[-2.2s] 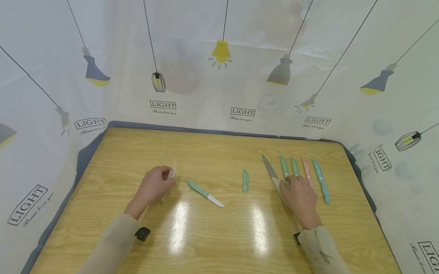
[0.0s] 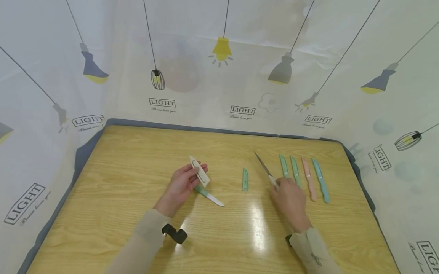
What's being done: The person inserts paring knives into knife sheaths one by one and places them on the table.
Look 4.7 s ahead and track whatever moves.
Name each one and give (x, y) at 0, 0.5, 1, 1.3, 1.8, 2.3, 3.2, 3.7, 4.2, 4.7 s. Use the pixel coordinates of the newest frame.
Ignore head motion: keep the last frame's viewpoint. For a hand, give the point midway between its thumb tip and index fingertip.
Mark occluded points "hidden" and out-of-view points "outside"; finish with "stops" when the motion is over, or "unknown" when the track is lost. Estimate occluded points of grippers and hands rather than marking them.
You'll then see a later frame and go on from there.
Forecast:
cream knife sheath: (200, 172) (201, 170) (201, 167) (200, 165) (199, 164) (199, 163) (206, 165) stops
steel paring knife with cream handle: (272, 179) (261, 180) (250, 187) (246, 190) (240, 196) (239, 196) (234, 195) (232, 193) stops
left hand: (201, 164) (202, 161) (202, 159) (199, 157) (199, 156) (201, 156) (208, 159) (208, 160) stops
right hand: (272, 183) (263, 182) (249, 186) (245, 188) (239, 194) (238, 195) (233, 193) (231, 192) (230, 191) (229, 189)

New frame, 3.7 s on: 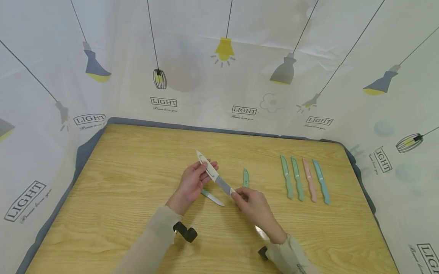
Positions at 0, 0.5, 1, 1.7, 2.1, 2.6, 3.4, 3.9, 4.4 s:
cream knife sheath: (208, 166) (209, 167) (209, 167) (210, 168) (211, 169) (211, 170) (213, 170) stops
steel paring knife with cream handle: (233, 193) (232, 193) (231, 192) (229, 189) (228, 189) stops
left hand: (209, 160) (211, 161) (211, 161) (212, 162) (213, 163) (213, 163) (216, 165) stops
right hand: (232, 192) (231, 191) (229, 189) (228, 187) (228, 186) stops

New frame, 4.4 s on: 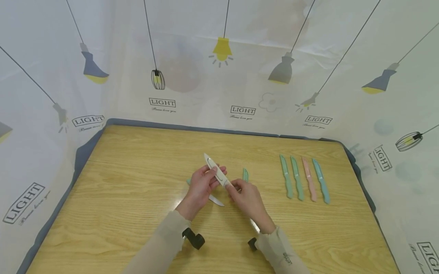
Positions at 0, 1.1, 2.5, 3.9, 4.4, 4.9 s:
cream knife sheath: (215, 170) (249, 164) (273, 165) stops
steel paring knife with cream handle: (227, 186) (255, 181) (274, 179) stops
left hand: (218, 164) (215, 165) (215, 163) (246, 175) (242, 176) (242, 177)
right hand: (227, 183) (254, 183) (273, 185) (277, 179) stops

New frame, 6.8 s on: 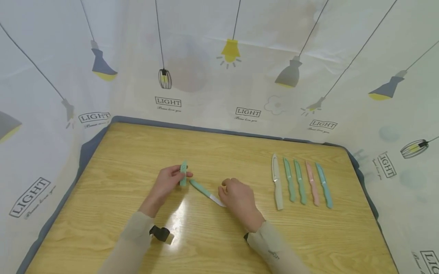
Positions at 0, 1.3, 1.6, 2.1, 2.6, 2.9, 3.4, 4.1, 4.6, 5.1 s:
mint green knife sheath: (183, 174) (172, 171) (176, 171) (183, 171) (191, 173) (193, 174) (193, 174) (196, 174) (200, 173) (206, 172)
white-bladed paring knife with mint green handle: (209, 194) (200, 187) (206, 191) (224, 191) (233, 191) (234, 192) (235, 190) (237, 190) (236, 188) (234, 192)
left hand: (189, 168) (178, 165) (182, 164) (187, 165) (197, 170) (198, 170) (199, 170) (200, 169) (203, 168) (209, 168)
right hand: (222, 185) (206, 186) (209, 188) (217, 193) (229, 195) (233, 188) (236, 190) (237, 192) (235, 185) (233, 191)

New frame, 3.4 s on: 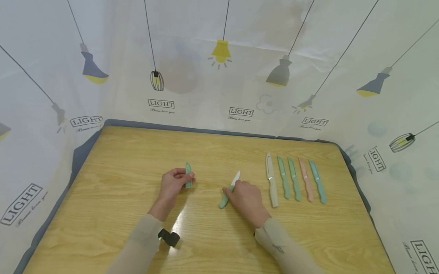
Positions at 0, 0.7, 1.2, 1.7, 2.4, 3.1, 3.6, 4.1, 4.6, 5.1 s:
mint green knife sheath: (188, 175) (191, 175) (195, 173) (201, 172) (206, 170) (210, 169) (212, 171) stops
white-bladed paring knife with mint green handle: (230, 190) (232, 189) (231, 188) (229, 191) (226, 200) (227, 200) (226, 200) stops
left hand: (193, 171) (195, 170) (198, 168) (204, 168) (209, 165) (212, 165) (214, 166) stops
right hand: (231, 190) (232, 191) (230, 184) (228, 190) (224, 198) (225, 199) (224, 199) (224, 198) (222, 196) (221, 194)

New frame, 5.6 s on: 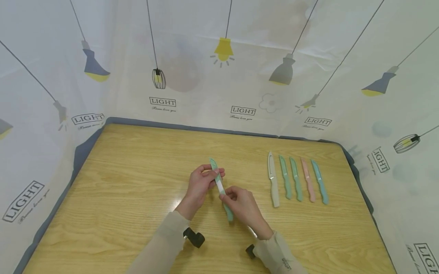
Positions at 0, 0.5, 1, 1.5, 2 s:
mint green knife sheath: (215, 170) (216, 170) (216, 171) (219, 173) (223, 175)
right hand: (221, 193) (221, 191) (220, 189) (221, 186) (229, 188)

